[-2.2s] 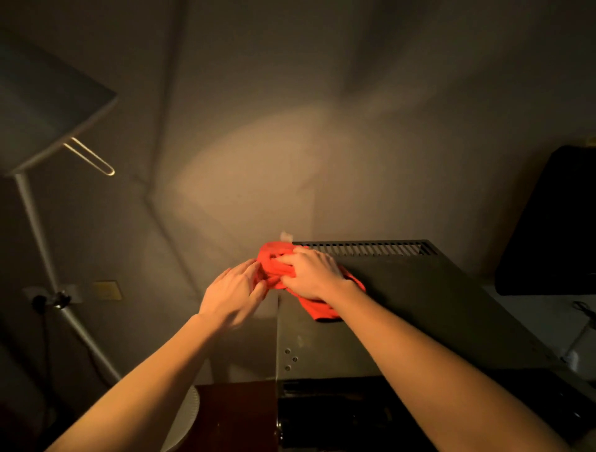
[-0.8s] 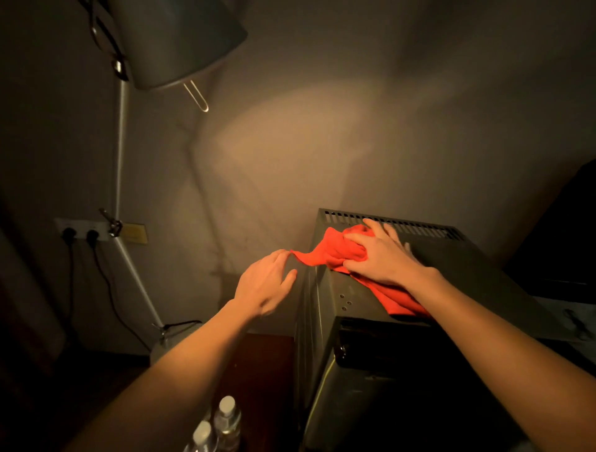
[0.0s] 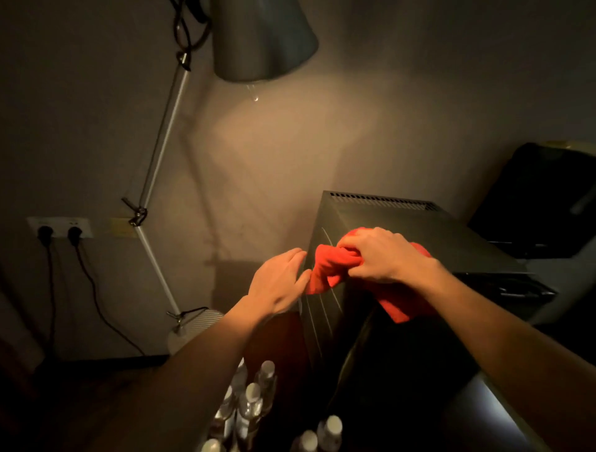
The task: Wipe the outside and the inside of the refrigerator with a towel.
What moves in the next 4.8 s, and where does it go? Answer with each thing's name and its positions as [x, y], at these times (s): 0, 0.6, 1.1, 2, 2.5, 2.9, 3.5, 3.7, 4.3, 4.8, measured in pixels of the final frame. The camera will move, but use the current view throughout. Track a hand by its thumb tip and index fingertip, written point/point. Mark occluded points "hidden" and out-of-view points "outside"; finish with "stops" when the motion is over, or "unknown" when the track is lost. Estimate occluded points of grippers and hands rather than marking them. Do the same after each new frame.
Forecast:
red towel: [368, 270] [381, 301] [363, 283] [333, 281] [316, 246] [329, 291] [325, 293] [331, 324] [316, 297] [320, 356]
left hand: [309, 269]/[304, 249] [296, 315]/[296, 286] [315, 312]/[310, 282] [317, 289]/[312, 265] [295, 274]/[286, 256] [296, 292]/[288, 272] [301, 313]/[296, 291] [296, 312]/[290, 290] [294, 314]/[288, 297] [291, 311]/[286, 296]
right hand: [350, 273]/[341, 253] [355, 316]/[357, 312] [328, 284]/[326, 275] [324, 267]/[326, 260] [309, 238]/[313, 236] [316, 299]/[318, 282] [313, 294]/[317, 284] [319, 326]/[320, 317] [306, 294]/[309, 284] [313, 353]/[303, 337]

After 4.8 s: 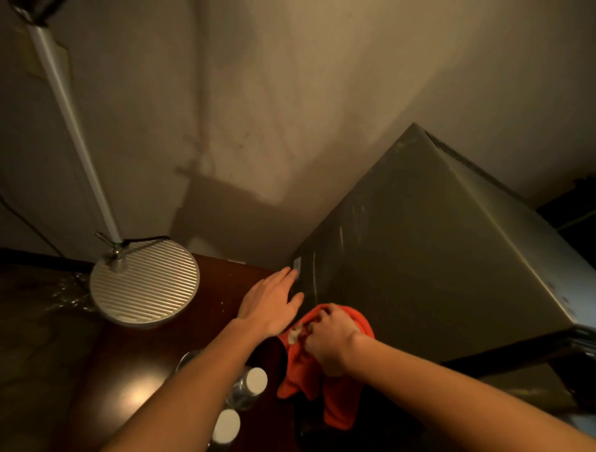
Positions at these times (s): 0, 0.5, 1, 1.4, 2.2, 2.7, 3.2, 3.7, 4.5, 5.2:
red towel: [326, 363] [326, 245] [312, 363] [330, 290] [432, 318] [490, 425] [381, 444] [329, 412] [474, 422] [444, 401]
left hand: [302, 290]/[296, 263] [292, 281]/[286, 257] [289, 286]/[284, 261] [300, 295]/[296, 268] [339, 339]/[335, 294] [359, 425]/[359, 367] [318, 441]/[323, 390] [288, 418]/[289, 372] [356, 437]/[355, 368] [365, 390]/[373, 326]
right hand: [319, 358]/[305, 327] [320, 242]/[323, 231] [303, 361]/[296, 335] [322, 292]/[324, 280] [427, 311]/[413, 287] [482, 428]/[483, 425] [343, 430]/[338, 418] [302, 422]/[289, 393] [469, 421]/[448, 394] [408, 389]/[399, 375]

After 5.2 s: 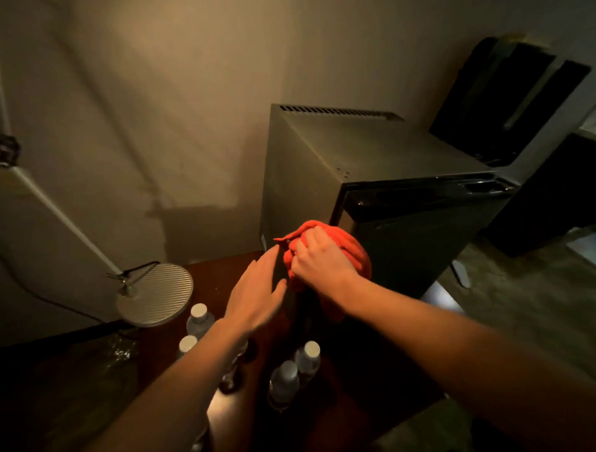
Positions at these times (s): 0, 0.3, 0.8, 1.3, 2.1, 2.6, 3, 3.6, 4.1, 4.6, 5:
red towel: [328, 261] [302, 259] [304, 273] [357, 303] [320, 316] [319, 297] [324, 311] [398, 398] [423, 418] [450, 377] [434, 337]
black mini fridge door: [410, 247] [410, 247] [410, 247] [410, 247] [410, 247] [414, 259] [427, 264] [488, 354] [555, 363] [593, 357] outside
left hand: [284, 277]/[276, 241] [265, 272]/[252, 239] [305, 271]/[286, 225] [386, 290]/[361, 248] [334, 246]/[331, 241] [336, 241]/[328, 223] [340, 251]/[327, 237] [431, 323]/[419, 297] [449, 349]/[437, 319] [473, 324]/[465, 301] [448, 297]/[442, 281]
right hand: [300, 263]/[301, 260] [282, 256]/[279, 248] [302, 270]/[284, 208] [340, 291]/[361, 218] [389, 248]/[390, 210] [366, 218]/[388, 203] [386, 224]/[391, 210] [529, 291]/[531, 269] [478, 378]/[488, 330] [499, 351]/[504, 315] [471, 324]/[475, 288]

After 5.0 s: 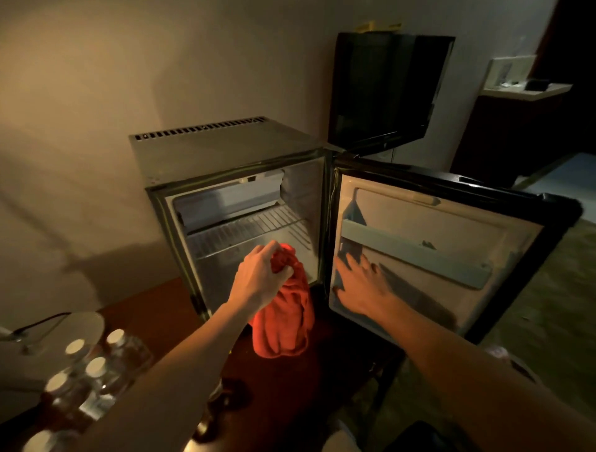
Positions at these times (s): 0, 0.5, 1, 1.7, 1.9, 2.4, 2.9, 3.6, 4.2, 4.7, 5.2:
red towel: [283, 308] [295, 297] [309, 304] [303, 355] [289, 342] [230, 322] [219, 316] [215, 305] [207, 281] [201, 256] [191, 254]
black mini fridge door: [433, 261] [431, 250] [391, 269] stops
left hand: [289, 267]/[283, 254] [300, 263]/[293, 252] [311, 273]/[303, 262] [298, 329]/[280, 308] [260, 345]/[240, 320] [200, 322]/[181, 300] [194, 313]/[174, 294] [192, 310]/[169, 289] [192, 313]/[175, 298] [203, 308]/[188, 299] [217, 300]/[207, 293]
right hand: [335, 287]/[336, 253] [341, 263]/[343, 236] [350, 278]/[353, 251] [285, 341]/[286, 310] [277, 329]/[276, 306] [223, 323]/[203, 315] [217, 325]/[196, 311] [204, 297]/[183, 284] [185, 267]/[170, 251] [193, 229]/[174, 214] [182, 231]/[161, 214]

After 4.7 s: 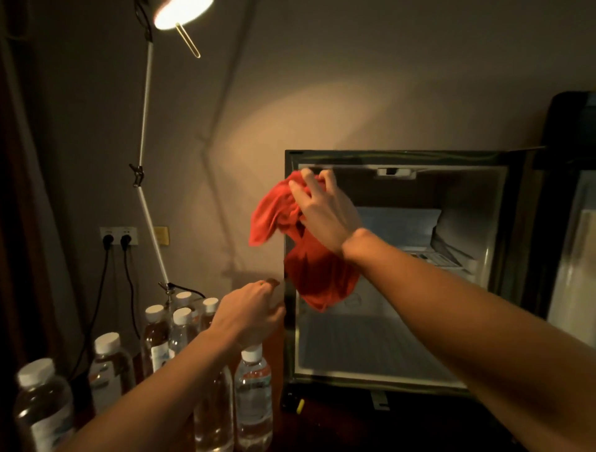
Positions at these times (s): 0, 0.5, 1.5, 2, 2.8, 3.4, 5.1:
red towel: [309, 240] [301, 232] [390, 217] [472, 230] [468, 246] [468, 279] [458, 377]
left hand: [287, 299]/[280, 285] [306, 298]/[300, 289] [347, 293]/[341, 285] [379, 310]/[375, 295] [378, 322]/[377, 303] [382, 329]/[379, 317] [392, 362]/[385, 358]
right hand: [312, 205]/[300, 182] [301, 200]/[290, 179] [407, 185]/[406, 166] [480, 194]/[489, 167] [468, 208]/[522, 179] [471, 243]/[499, 203] [471, 346]/[469, 344]

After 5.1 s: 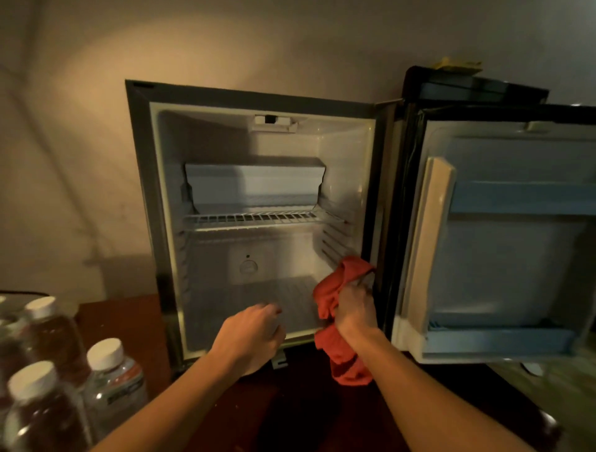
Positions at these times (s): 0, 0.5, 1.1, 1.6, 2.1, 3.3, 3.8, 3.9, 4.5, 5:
red towel: [343, 319] [337, 346] [335, 348] [274, 344] [195, 358] [318, 341] [332, 340] [325, 342] [341, 344] [336, 328]
left hand: [285, 321]/[279, 318] [264, 330]/[261, 318] [260, 339]/[255, 330] [223, 341]/[201, 298] [141, 327]/[133, 302] [250, 347]/[248, 330] [252, 349]/[250, 334] [252, 347]/[250, 333] [257, 350]/[256, 332] [272, 340]/[271, 317]
right hand: [351, 289]/[350, 287] [326, 337]/[330, 332] [328, 331]/[325, 341] [275, 323]/[258, 282] [183, 364]/[166, 351] [334, 364]/[316, 346] [329, 361]/[326, 326] [322, 370]/[309, 329] [330, 349]/[335, 327] [350, 305]/[341, 276]

